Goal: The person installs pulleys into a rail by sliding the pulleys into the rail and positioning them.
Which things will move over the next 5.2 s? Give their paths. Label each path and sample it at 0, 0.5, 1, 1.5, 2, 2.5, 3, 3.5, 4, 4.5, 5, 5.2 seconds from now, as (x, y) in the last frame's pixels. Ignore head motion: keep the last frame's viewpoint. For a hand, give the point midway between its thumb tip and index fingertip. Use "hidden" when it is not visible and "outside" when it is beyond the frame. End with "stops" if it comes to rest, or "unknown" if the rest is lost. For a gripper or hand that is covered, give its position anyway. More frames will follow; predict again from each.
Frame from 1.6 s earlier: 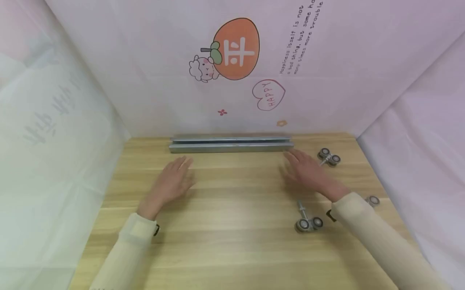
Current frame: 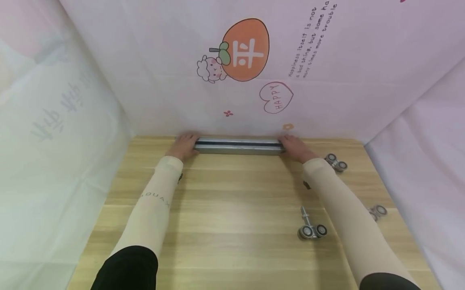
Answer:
silver metal channel rail: (238, 146) (237, 149) (233, 159) (225, 173) (221, 182) stops
left hand: (203, 144) (201, 147) (195, 158) (186, 172) (179, 180) (175, 183) stops
right hand: (284, 147) (285, 151) (282, 161) (277, 176) (274, 186) (275, 187) (294, 186) (305, 204) (304, 211) stops

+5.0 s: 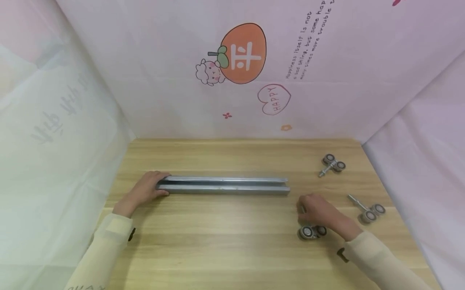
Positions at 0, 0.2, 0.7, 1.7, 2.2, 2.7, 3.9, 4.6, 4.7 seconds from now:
metal pulley with wheels and bolt: (311, 230) (312, 229) (312, 226) (307, 200) (306, 198) (305, 198) (302, 190) (296, 185) (296, 185)
right hand: (305, 215) (304, 214) (307, 210) (314, 194) (312, 192) (311, 196) (308, 187) (302, 182) (302, 181)

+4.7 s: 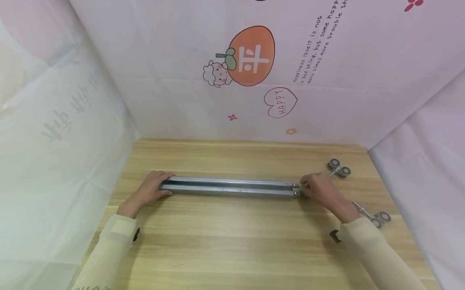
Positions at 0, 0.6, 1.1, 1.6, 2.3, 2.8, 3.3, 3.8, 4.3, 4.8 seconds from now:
metal pulley with wheels and bolt: (301, 189) (300, 190) (297, 189) (292, 188) (288, 189) (284, 189) (275, 188) (268, 187) (259, 187) (253, 188)
right hand: (306, 186) (305, 187) (302, 188) (297, 188) (293, 188) (289, 188) (279, 187) (272, 187) (263, 186) (257, 186)

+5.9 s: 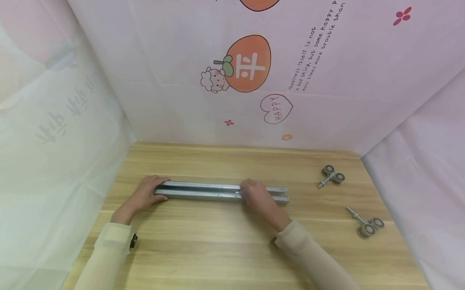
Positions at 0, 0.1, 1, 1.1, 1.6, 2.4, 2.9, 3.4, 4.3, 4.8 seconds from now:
metal pulley with wheels and bolt: (241, 192) (240, 192) (228, 191) (227, 191) (221, 191) (223, 189) (225, 189) stops
left hand: (173, 188) (173, 188) (173, 188) (173, 188) (173, 188) (175, 188) (181, 186) (205, 179) (233, 183) (236, 189)
right hand: (246, 191) (245, 191) (234, 190) (232, 190) (227, 190) (226, 186) (248, 188) (264, 189) (269, 196) (268, 196)

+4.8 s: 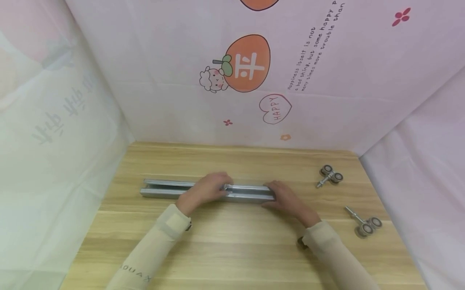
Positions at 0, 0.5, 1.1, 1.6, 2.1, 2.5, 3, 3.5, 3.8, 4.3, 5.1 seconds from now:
metal pulley with wheels and bolt: (226, 189) (226, 190) (224, 190) (220, 190) (216, 190) (213, 189) (209, 190) (207, 190) (204, 189) (198, 189) (188, 189)
left hand: (234, 189) (230, 191) (225, 191) (222, 191) (221, 191) (217, 191) (214, 191) (212, 191) (210, 191) (204, 190) (194, 189)

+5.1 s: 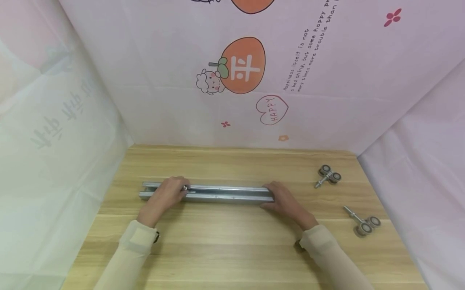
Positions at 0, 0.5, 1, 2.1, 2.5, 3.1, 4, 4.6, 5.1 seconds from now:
metal pulley with wheels and bolt: (187, 190) (181, 189) (177, 190) (161, 188) (159, 188) stops
left hand: (192, 190) (188, 190) (183, 190) (168, 188) (165, 188) (164, 187) (165, 188) (168, 193) (168, 193)
right hand: (265, 198) (265, 197) (265, 197) (265, 197) (265, 197) (265, 196) (302, 195) (354, 201) (353, 212)

